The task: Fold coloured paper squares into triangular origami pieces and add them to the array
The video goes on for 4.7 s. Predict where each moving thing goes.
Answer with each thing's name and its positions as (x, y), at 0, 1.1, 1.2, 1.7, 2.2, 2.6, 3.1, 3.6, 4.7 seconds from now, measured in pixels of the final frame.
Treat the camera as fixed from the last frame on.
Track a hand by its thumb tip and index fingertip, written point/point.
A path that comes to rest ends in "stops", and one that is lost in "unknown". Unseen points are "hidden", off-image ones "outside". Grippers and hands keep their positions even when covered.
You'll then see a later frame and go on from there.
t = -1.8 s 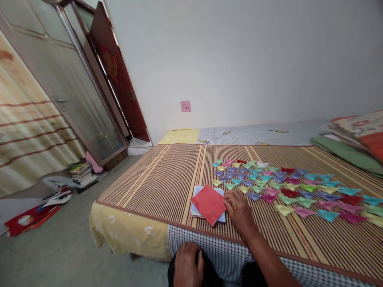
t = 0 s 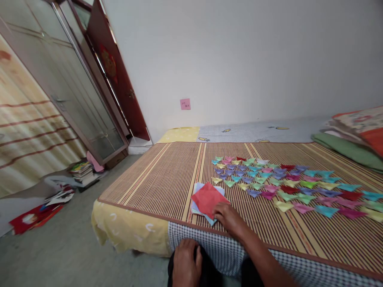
red paper square: (209, 199) (243, 274) (247, 273) (259, 278) outside outside outside (264, 286) (257, 265)
left hand: (195, 248)/(200, 250) (226, 247)/(232, 245) (230, 250)/(232, 242) (244, 260)/(242, 247) (243, 272)/(241, 259) (229, 281)/(247, 276) (240, 270)/(238, 248) (250, 264)/(237, 267) (244, 256)/(244, 242)
right hand: (215, 214)/(215, 218) outside (285, 279)/(277, 282) (274, 264)/(259, 251) (281, 269)/(274, 267) (291, 255)/(273, 244) (273, 259)/(270, 263) (275, 245)/(252, 235) (258, 251)/(251, 255)

